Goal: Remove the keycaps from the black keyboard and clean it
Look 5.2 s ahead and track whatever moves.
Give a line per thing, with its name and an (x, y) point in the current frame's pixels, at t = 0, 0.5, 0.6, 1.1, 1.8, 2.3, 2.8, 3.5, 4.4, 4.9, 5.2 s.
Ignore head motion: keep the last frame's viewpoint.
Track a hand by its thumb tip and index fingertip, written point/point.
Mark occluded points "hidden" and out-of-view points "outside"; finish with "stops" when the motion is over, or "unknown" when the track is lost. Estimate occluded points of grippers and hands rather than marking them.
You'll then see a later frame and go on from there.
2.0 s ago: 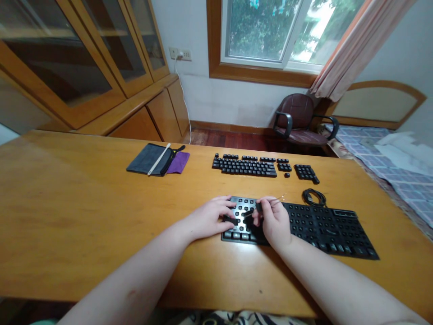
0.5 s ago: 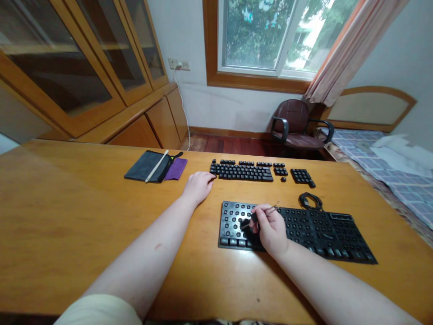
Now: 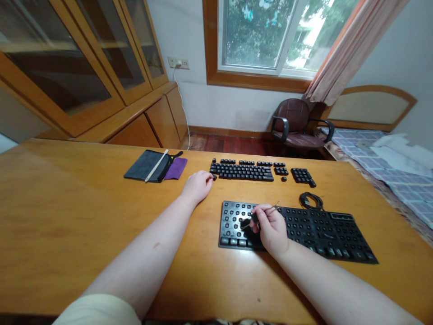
wire keycap puller with black handle: (256, 216) (256, 216) (256, 216) (256, 216) (256, 217) (256, 217) (256, 217) (255, 217) (238, 229) (230, 235) (233, 235)
left hand: (211, 180)/(213, 179) (212, 180)/(215, 179) (211, 180)/(215, 179) (210, 178)/(214, 178) (212, 180)/(215, 181) (213, 181)/(216, 180) (214, 180)/(216, 180) (217, 183)/(219, 180) (242, 207)/(245, 194) (243, 207)/(247, 195) (243, 207)/(247, 199)
right hand: (257, 209)/(253, 213) (257, 209)/(253, 213) (257, 209)/(252, 213) (257, 210)/(252, 214) (257, 209)/(252, 213) (257, 210)/(252, 213) (257, 210)/(252, 214) (257, 210)/(252, 214) (228, 237)/(225, 236) (223, 248)/(218, 244) (225, 247)/(220, 246)

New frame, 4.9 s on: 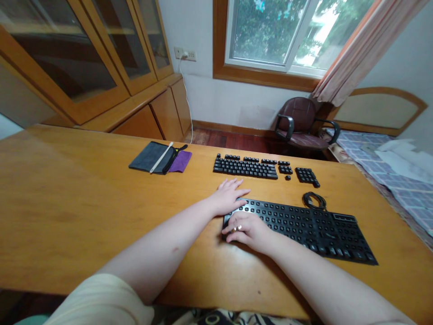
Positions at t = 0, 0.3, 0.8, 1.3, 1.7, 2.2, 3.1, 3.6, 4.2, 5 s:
wire keycap puller with black handle: (233, 229) (237, 229) (236, 233) (272, 195) (267, 197) (267, 196) (265, 200) (266, 196) stops
small black keycap: (225, 235) (225, 235) (224, 236) (251, 194) (245, 197) (241, 200) (243, 201) (245, 200) (218, 177) (216, 174)
left hand: (246, 203)/(250, 191) (246, 203)/(250, 195) (246, 203)/(251, 198) (245, 200)/(251, 186) (248, 205)/(250, 196) (246, 206)/(253, 198) (246, 206)/(250, 200) (245, 204)/(251, 201) (219, 180)/(220, 178) (215, 176)/(216, 174)
right hand: (226, 240)/(222, 237) (228, 240)/(224, 239) (232, 236)/(224, 234) (266, 193)/(258, 193) (260, 196)/(254, 194) (262, 194)/(253, 194) (256, 198)/(251, 196) (258, 195)/(252, 194) stops

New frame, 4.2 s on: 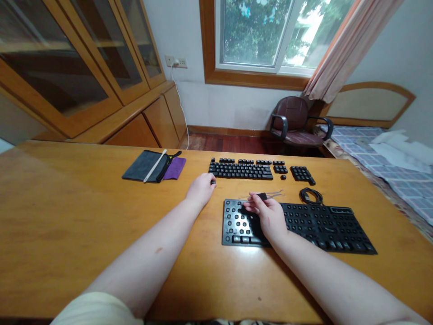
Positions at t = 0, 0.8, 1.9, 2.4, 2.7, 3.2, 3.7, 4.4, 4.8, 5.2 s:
left hand: (214, 184)/(215, 182) (210, 181)/(212, 178) (212, 181)/(208, 168) (215, 181)/(209, 166) (216, 181)/(208, 165) (203, 165)/(205, 158) (209, 165)/(213, 162) stops

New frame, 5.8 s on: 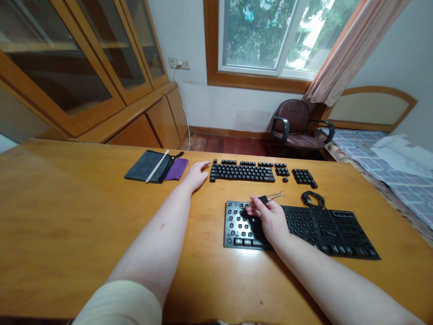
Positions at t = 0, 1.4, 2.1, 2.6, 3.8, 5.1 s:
wire keycap puller with black handle: (262, 200) (262, 200) (242, 221) (238, 253) (260, 202) (258, 205)
small black keycap: (238, 242) (238, 242) (238, 242) (238, 242) (238, 210) (236, 211)
left hand: (206, 173)/(211, 162) (212, 178)/(213, 160) (237, 213)/(243, 203) (239, 222)/(249, 207) (242, 219)/(246, 205) (240, 220)/(242, 197)
right hand: (255, 199)/(251, 199) (255, 199)/(250, 199) (234, 229)/(234, 235) (236, 257)/(231, 256) (253, 202)/(245, 205) (250, 205)/(243, 210)

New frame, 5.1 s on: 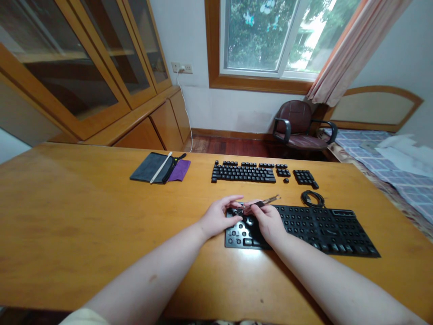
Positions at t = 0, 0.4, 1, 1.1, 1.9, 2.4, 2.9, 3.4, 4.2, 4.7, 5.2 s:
wire keycap puller with black handle: (258, 205) (257, 208) (258, 213) (258, 214) (258, 216) (259, 209) (258, 211) (259, 213) (257, 216) (260, 213) (260, 213)
small black keycap: (237, 210) (238, 211) (237, 211) (237, 212) (235, 213) (239, 210) (240, 210) (239, 209) (233, 199) (225, 183) (223, 186)
left hand: (241, 220)/(243, 197) (242, 219)/(243, 202) (242, 217)/(244, 207) (243, 217)/(245, 207) (241, 217)/(246, 209) (241, 215)/(243, 206) (242, 216)/(242, 207) (241, 215)/(244, 206) (233, 201)/(235, 196) (225, 185)/(227, 181) (223, 187)/(224, 185)
right hand: (250, 205)/(244, 210) (248, 209)/(243, 208) (245, 213)/(243, 211) (245, 213)/(242, 212) (245, 214)/(242, 212) (247, 211)/(245, 209) (246, 211)/(245, 209) (246, 213)/(244, 213) (244, 215)/(245, 218) (247, 211)/(247, 213) (248, 210)/(247, 212)

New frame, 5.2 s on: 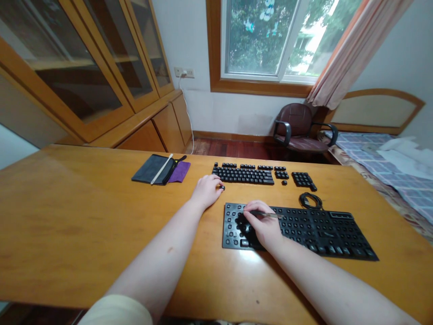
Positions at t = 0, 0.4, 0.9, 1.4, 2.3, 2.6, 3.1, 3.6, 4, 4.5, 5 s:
black keyboard: (298, 231) (298, 231) (298, 231) (298, 231) (298, 231) (298, 231) (296, 229) (298, 237) stops
wire keycap puller with black handle: (257, 214) (257, 214) (258, 213) (258, 213) (256, 213) (257, 218) (248, 226) (251, 236) (245, 242) (247, 240) (247, 236)
left hand: (222, 189)/(223, 186) (221, 188)/(223, 186) (219, 185)/(219, 183) (217, 184)/(218, 176) (221, 182)/(223, 179) (238, 229)/(249, 212) (246, 256)/(251, 212) (239, 259)/(251, 214) stops
right hand: (246, 211)/(245, 213) (246, 211)/(245, 213) (246, 211)/(246, 213) (245, 211)/(246, 213) (244, 211)/(243, 208) (246, 219)/(248, 224) (235, 243)/(242, 241) (241, 253)/(240, 252) (235, 250)/(236, 248) (237, 249)/(237, 248) (237, 245)/(237, 246)

